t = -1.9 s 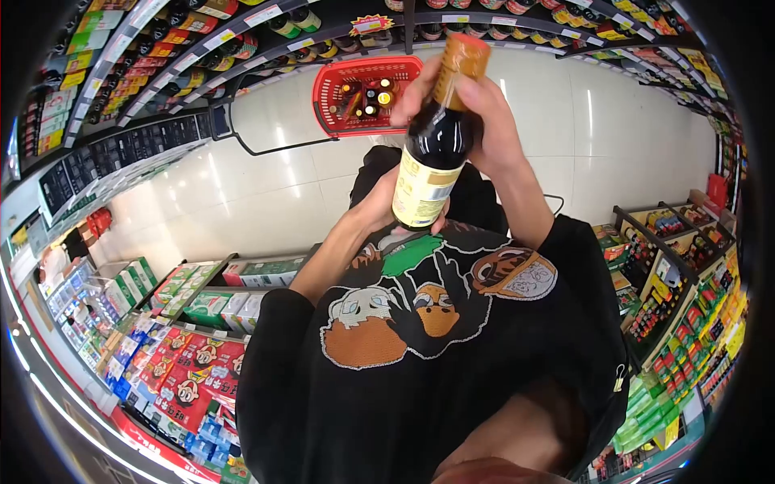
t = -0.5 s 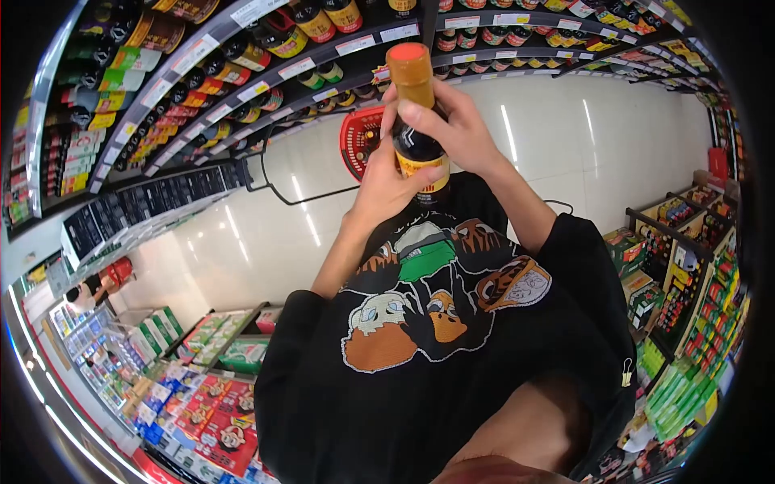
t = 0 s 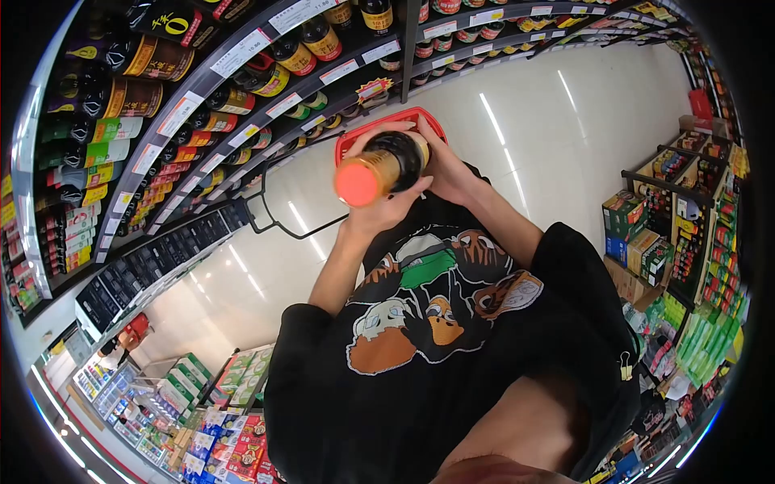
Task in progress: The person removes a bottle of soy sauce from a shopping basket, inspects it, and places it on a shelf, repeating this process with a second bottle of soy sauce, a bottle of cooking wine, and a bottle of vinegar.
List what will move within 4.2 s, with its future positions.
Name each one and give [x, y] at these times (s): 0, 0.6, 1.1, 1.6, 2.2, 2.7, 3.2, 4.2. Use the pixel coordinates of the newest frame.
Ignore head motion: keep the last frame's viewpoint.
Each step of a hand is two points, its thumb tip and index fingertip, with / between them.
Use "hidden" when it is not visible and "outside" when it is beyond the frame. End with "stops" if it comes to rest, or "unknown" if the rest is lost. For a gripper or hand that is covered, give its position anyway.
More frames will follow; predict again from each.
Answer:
dark soy sauce bottle with orange cap: [387, 166] [371, 92] [357, 37] [357, 20] [353, 17] hidden hidden hidden
red shopping basket with black handle: [397, 131] [397, 131] [397, 131] [397, 131] [397, 131] [397, 131] [397, 131] [397, 156]
left hand: [431, 178]/[400, 132] [382, 91]/[356, 79] [379, 47]/[350, 37] [345, 11]/[328, 11] [356, 41]/[344, 39] [305, 228]/[305, 226] [257, 231]/[241, 228] [266, 219]/[275, 225]
right hand: [421, 118]/[388, 136] [382, 61]/[364, 78] [367, 30]/[350, 45] [366, 29]/[356, 44] [386, 55]/[369, 70] [347, 169]/[337, 180] [322, 245]/[318, 250] [338, 250]/[334, 251]

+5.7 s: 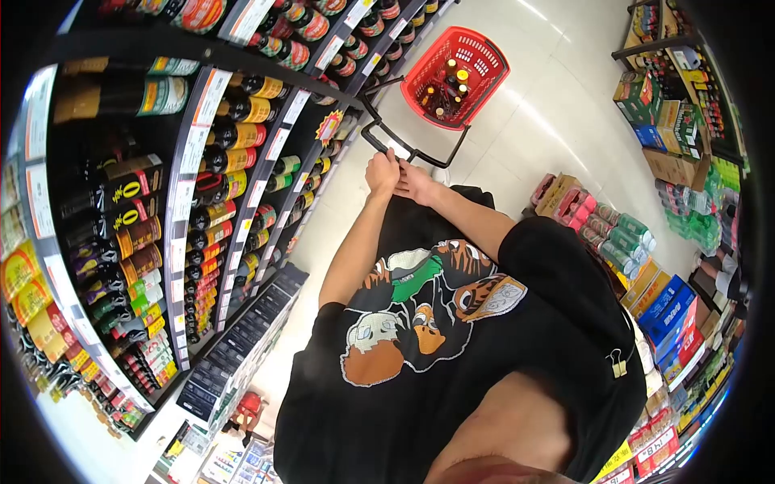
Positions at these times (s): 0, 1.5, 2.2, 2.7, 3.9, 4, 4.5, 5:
red shopping basket with black handle: [454, 79] [544, 1] outside outside outside stops
yellow bottle with red-rimmed cap: [461, 76] [461, 76] [461, 76] [461, 76] [461, 76] [461, 76] outside outside
left hand: [393, 148]/[388, 163] [523, 24]/[530, 32] outside/[564, 6] outside outside outside outside outside
right hand: [400, 159]/[390, 170] [537, 26]/[532, 37] outside/[571, 6] outside outside outside outside outside

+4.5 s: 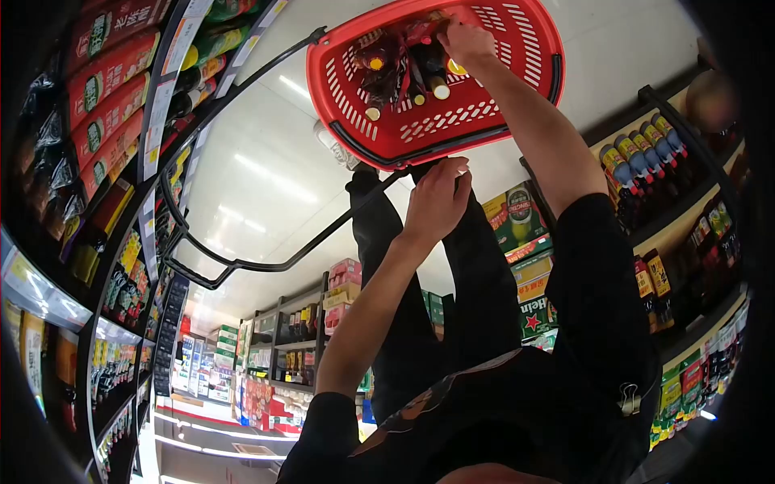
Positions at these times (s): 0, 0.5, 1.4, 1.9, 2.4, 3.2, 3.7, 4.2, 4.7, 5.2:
yellow bottle with red-rimmed cap: [454, 63] [457, 57] [468, 61] [515, 138] [427, 439] outside outside [101, 439] [56, 377] [56, 373]
left hand: [466, 177]/[463, 164] [444, 177]/[440, 169] [426, 191]/[422, 182] [431, 260]/[436, 247] [425, 456]/outside outside outside outside/[110, 475] unknown
right hand: [440, 38]/[456, 26] [444, 57]/[474, 40] [462, 69]/[471, 77] [540, 186]/[544, 159] outside/[480, 466] outside outside [101, 451]/[98, 423] [51, 376]/[66, 349] [69, 378]/[81, 369]

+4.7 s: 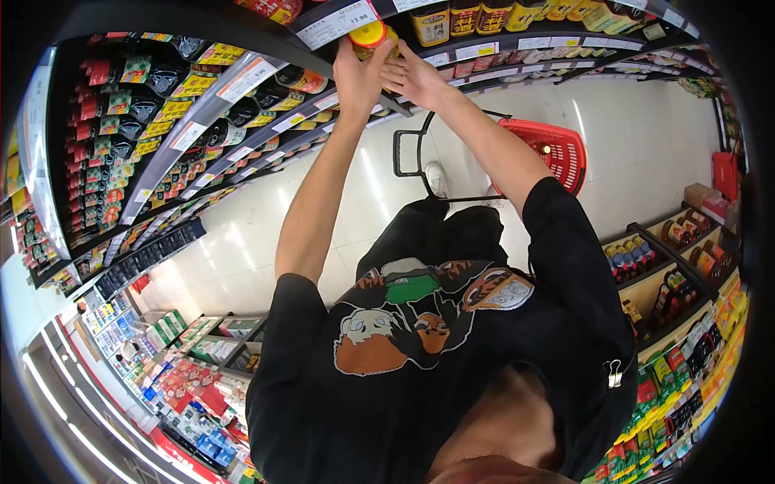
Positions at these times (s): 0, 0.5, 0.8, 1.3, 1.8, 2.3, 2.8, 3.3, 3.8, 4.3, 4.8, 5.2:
cooking wine bottle with yellow 0 label: [529, 165] [529, 165] [529, 165] [529, 165] [529, 165] [529, 165] [527, 166] [524, 169] [545, 176] [577, 211] [607, 247] [626, 221]
left hand: [392, 41]/[368, 33] [380, 27]/[365, 27] [403, 65]/[357, 53] [501, 208]/[499, 206] [554, 204]/[552, 203] [516, 180]/[513, 177] [516, 177]/[513, 178] [517, 178]/[517, 181] [533, 190]/[533, 193] [562, 173]/[568, 184] [581, 207]/[577, 208] [566, 199]/[569, 184]
right hand: [402, 40]/[381, 60] [405, 60]/[386, 73] [448, 111]/[425, 117] [536, 208]/[523, 209] [568, 197]/[559, 196] [537, 176]/[533, 180] [524, 164]/[522, 170] [524, 166]/[522, 169] [547, 179]/[545, 186] [595, 234]/[592, 225] [644, 273]/[635, 237] [674, 252]/[668, 211]

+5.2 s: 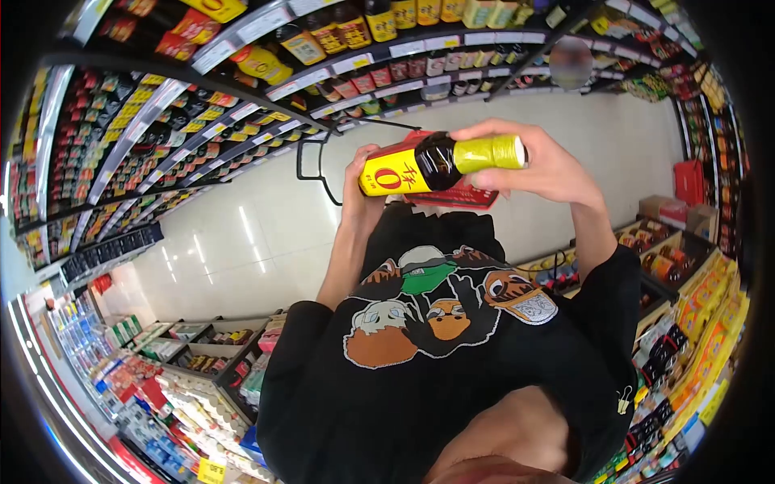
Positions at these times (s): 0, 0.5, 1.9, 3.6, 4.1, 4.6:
cooking wine bottle with yellow 0 label: [426, 166] [305, 72] outside hidden hidden outside
left hand: [360, 157]/[376, 147] [267, 126]/[279, 106] [279, 4]/[237, 0] unknown
right hand: [477, 176]/[454, 133] outside/[255, 18] outside unknown

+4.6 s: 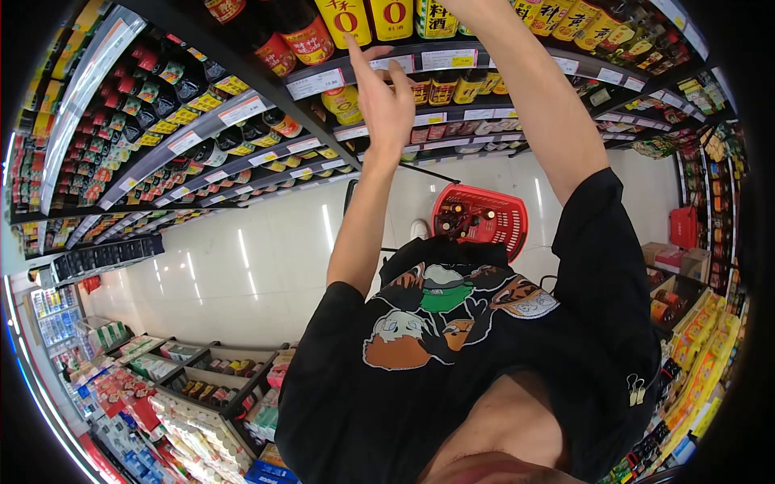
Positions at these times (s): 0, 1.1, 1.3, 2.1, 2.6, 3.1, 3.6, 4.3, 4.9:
clear amber vinegar bottle with yellow label: [488, 214] [488, 214] [488, 214] [488, 214] [488, 212] [496, 212] [502, 224] [499, 241] [492, 225]
left hand: [391, 64]/[343, 39] [437, 253]/[435, 255] [462, 256]/[459, 258] [496, 222]/[487, 207] [487, 223]/[482, 210] [496, 219]/[485, 213] [501, 212]/[491, 217] [505, 246]/[495, 252] [498, 230]/[489, 238]
right hand: outside [526, 249]/[521, 246] [528, 264]/[524, 261] [542, 256]/[538, 254] [535, 263]/[531, 263] [527, 260]/[522, 262] [521, 222]/[508, 225] [506, 242]/[496, 246] [511, 239]/[502, 242]

